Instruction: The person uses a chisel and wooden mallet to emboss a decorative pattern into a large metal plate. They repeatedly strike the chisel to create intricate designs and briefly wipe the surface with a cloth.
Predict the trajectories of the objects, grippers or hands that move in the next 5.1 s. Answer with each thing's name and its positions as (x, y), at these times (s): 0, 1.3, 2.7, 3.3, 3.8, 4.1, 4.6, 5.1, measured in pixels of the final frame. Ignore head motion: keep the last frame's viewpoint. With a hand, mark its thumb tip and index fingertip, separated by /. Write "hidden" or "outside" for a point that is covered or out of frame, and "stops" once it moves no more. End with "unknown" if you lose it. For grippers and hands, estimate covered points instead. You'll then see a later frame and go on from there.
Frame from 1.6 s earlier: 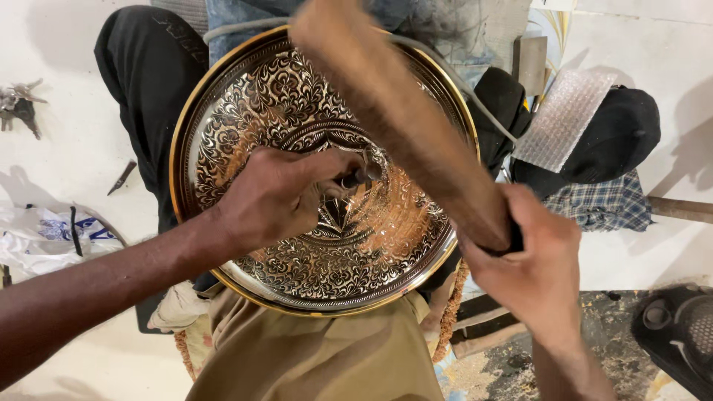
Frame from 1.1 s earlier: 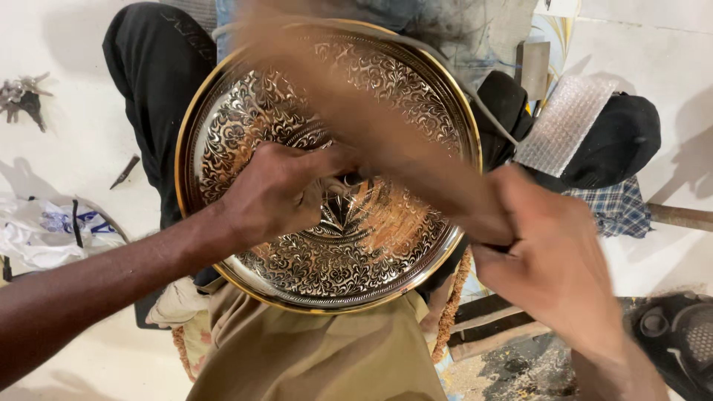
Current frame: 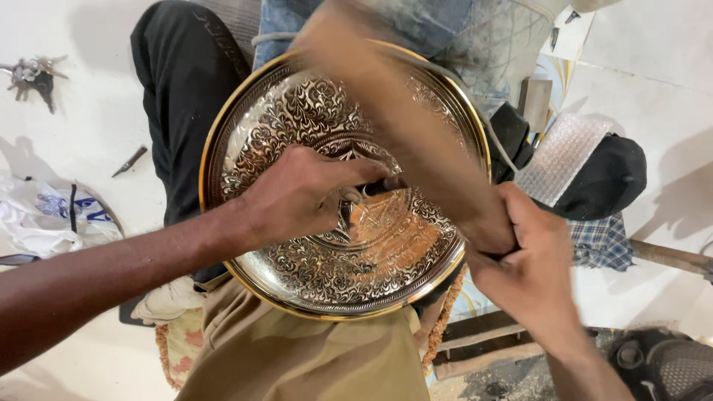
wooden mallet stick: (410, 134) (470, 173) (523, 113) (443, 152) (668, 112) (550, 150) (501, 258) (498, 315)
chisel with black grip: (379, 186) (387, 195) (394, 187) (392, 185) (390, 183) (349, 145) (168, 61) (173, 66)
left hand: (339, 196)/(390, 166) (364, 211)/(399, 186) (359, 183)/(400, 181) (358, 194)/(400, 178) (361, 199)/(394, 169) (341, 149)/(367, 139) (202, 85)/(192, 73) (199, 99)/(198, 101)
right hand: (464, 236)/(479, 210) (463, 264)/(478, 246) (476, 248)/(494, 229) (475, 240)/(490, 219) (488, 218)/(506, 216) (492, 242)/(512, 227) (449, 306)/(454, 298) (417, 355)/(428, 371)

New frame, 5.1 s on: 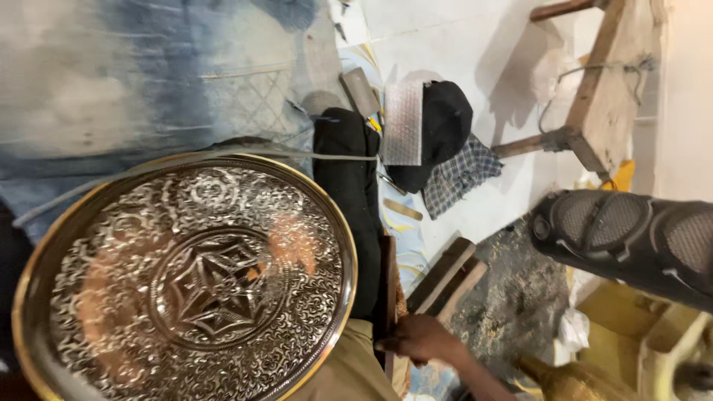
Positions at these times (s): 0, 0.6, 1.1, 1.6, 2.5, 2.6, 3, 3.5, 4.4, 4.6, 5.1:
wooden mallet stick: (388, 306) (343, 342) stops
chisel with black grip: outside outside outside outside outside outside outside outside (29, 312) (48, 301) (47, 296)
flat brass strip: (403, 209) (386, 207) (328, 217) (298, 241) (335, 177) (290, 241) (316, 171) (267, 223) (252, 199) (242, 208) (231, 181)
left hand: (8, 274)/(8, 275) outside outside outside/(3, 269) outside/(6, 269) outside/(2, 268) outside (20, 340)/(42, 323) (80, 304)/(77, 304) (90, 299)/(93, 297) (72, 299)/(87, 284)
right hand: (384, 348)/(400, 352) (383, 201)/(393, 200) (323, 213)/(340, 161) (305, 228)/(291, 188) (326, 187)/(347, 155) (294, 231)/(299, 195) (324, 175)/(332, 143) (268, 196)/(268, 152) (253, 183)/(261, 134) (238, 197)/(248, 125) (230, 185)/(239, 129)

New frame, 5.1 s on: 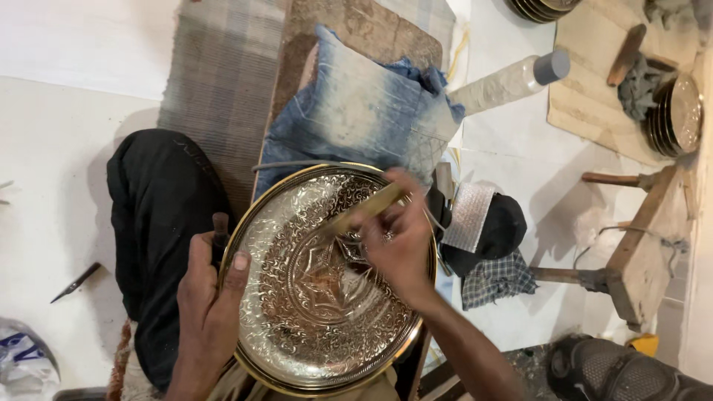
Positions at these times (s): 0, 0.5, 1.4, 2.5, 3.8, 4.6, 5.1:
chisel with black grip: (219, 236) (222, 230) (247, 157) (208, 237) (218, 300) (207, 302) (204, 307)
flat brass strip: (363, 209) (359, 195) (305, 248) (363, 176) (313, 242) (355, 281) (394, 268)
left hand: (240, 245)/(237, 241) (237, 243)/(239, 241) (275, 184)/(252, 188) (251, 233)/(239, 218) (238, 277)/(232, 263) (233, 279)/(231, 267) (231, 282)/(227, 272)
right hand: (362, 212)/(388, 177) (352, 201)/(380, 161) (303, 241)/(290, 195) (356, 180)/(377, 141) (320, 244)/(304, 252) (357, 270)/(359, 228) (393, 263)/(419, 231)

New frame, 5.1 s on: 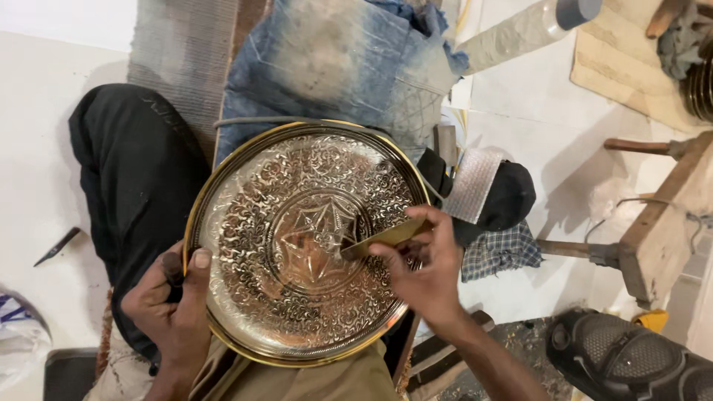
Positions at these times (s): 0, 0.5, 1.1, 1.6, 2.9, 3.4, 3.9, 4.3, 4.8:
wooden mallet stick: (404, 356) (404, 356) (404, 356) (404, 356) (404, 356) (404, 356) (404, 356) (435, 332) (463, 336)
chisel with black grip: (174, 275) (174, 274) (180, 268) (185, 266) (113, 209) (231, 220) (324, 214) (332, 196) (373, 231)
flat brass strip: (384, 238) (355, 258) (391, 167) (363, 165) (408, 253) (476, 241) (435, 251) stops
left hand: (203, 250)/(201, 239) (202, 251)/(201, 239) (209, 250)/(210, 237) (212, 249)/(217, 240) (129, 224)/(124, 196) (257, 239)/(252, 201) (307, 245)/(336, 191) (317, 220)/(349, 182) (342, 236)/(386, 230)
right hand: (384, 232)/(413, 198) (361, 253)/(365, 215) (387, 179)/(406, 143) (364, 175)/(384, 137) (395, 251)/(396, 245) (467, 260)/(473, 264) (432, 257)/(432, 254) (403, 301)/(410, 297) (415, 332)/(428, 323)

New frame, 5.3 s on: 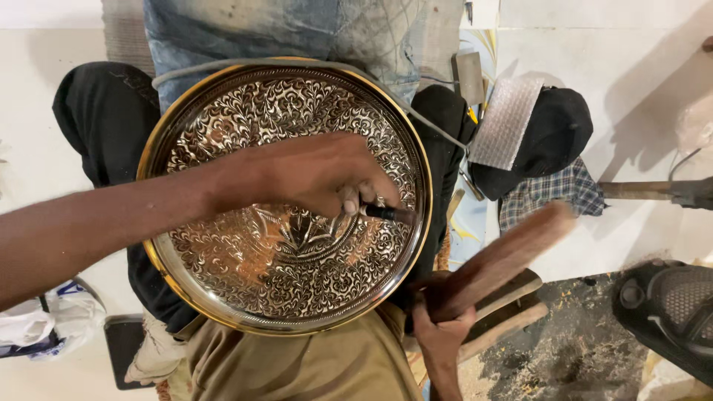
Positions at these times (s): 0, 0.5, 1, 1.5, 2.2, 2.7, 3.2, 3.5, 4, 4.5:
wooden mallet stick: (492, 267) (455, 242) (460, 255) (466, 264) (423, 251) (471, 245) (487, 256) (433, 247) (511, 245) (501, 228)
chisel with black grip: (383, 213) (382, 222) (382, 226) (378, 224) (371, 224) (378, 220) (377, 220) (372, 215) (371, 213) (371, 208)
left hand: (352, 198)/(372, 214) (364, 207)/(397, 211) (366, 195)/(398, 212) (345, 198)/(387, 217) (337, 199)/(378, 218) (346, 204)/(388, 216) (340, 199)/(383, 212) (328, 202)/(382, 206) (329, 201)/(382, 205) (324, 203)/(378, 199)
right hand: (417, 298)/(429, 284) (403, 299)/(418, 283) (419, 296)/(431, 283) (418, 298)/(427, 288) (415, 311)/(421, 287) (419, 298)/(433, 287) (431, 287)/(438, 287) (418, 300)/(420, 288) (429, 290)/(439, 289) (437, 274)/(446, 274)

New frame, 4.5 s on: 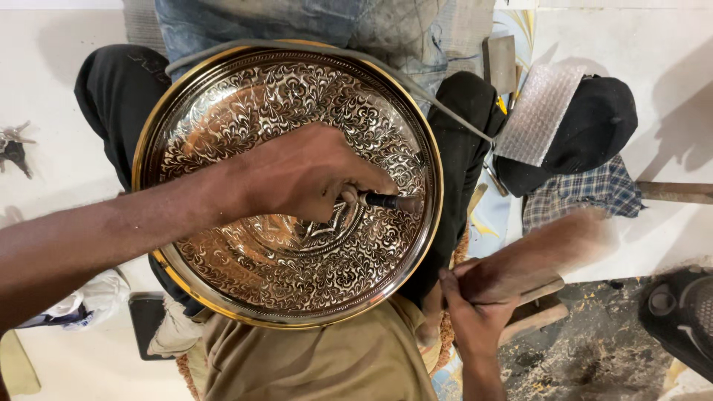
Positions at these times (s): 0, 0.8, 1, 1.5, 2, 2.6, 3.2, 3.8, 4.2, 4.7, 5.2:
wooden mallet stick: (526, 258) (528, 230) (517, 233) (446, 217) (464, 216) (569, 221) (429, 206) (523, 199) (442, 195) (460, 195) (463, 191)
chisel with black grip: (384, 200) (379, 199) (378, 198) (367, 193) (361, 193) (356, 188) (355, 187) (351, 186) (350, 184) stops
left hand: (335, 193)/(392, 191) (336, 184)/(390, 190) (332, 187)/(388, 189) (311, 181)/(374, 184) (309, 182)/(368, 179) (304, 180)/(357, 174) (303, 176)/(360, 170) (304, 176)/(355, 169) (302, 176)/(354, 169) (300, 172)/(351, 167) (302, 180)/(349, 168)
right hand: (451, 271)/(462, 271) (453, 270)/(458, 271) (456, 263)/(457, 266) (466, 275)/(472, 260) (459, 274)/(459, 260) (461, 253)/(473, 253) (462, 268)/(469, 238) (465, 244)/(472, 246) (467, 258)/(468, 243) (470, 251)/(475, 245) (460, 241)/(465, 235)

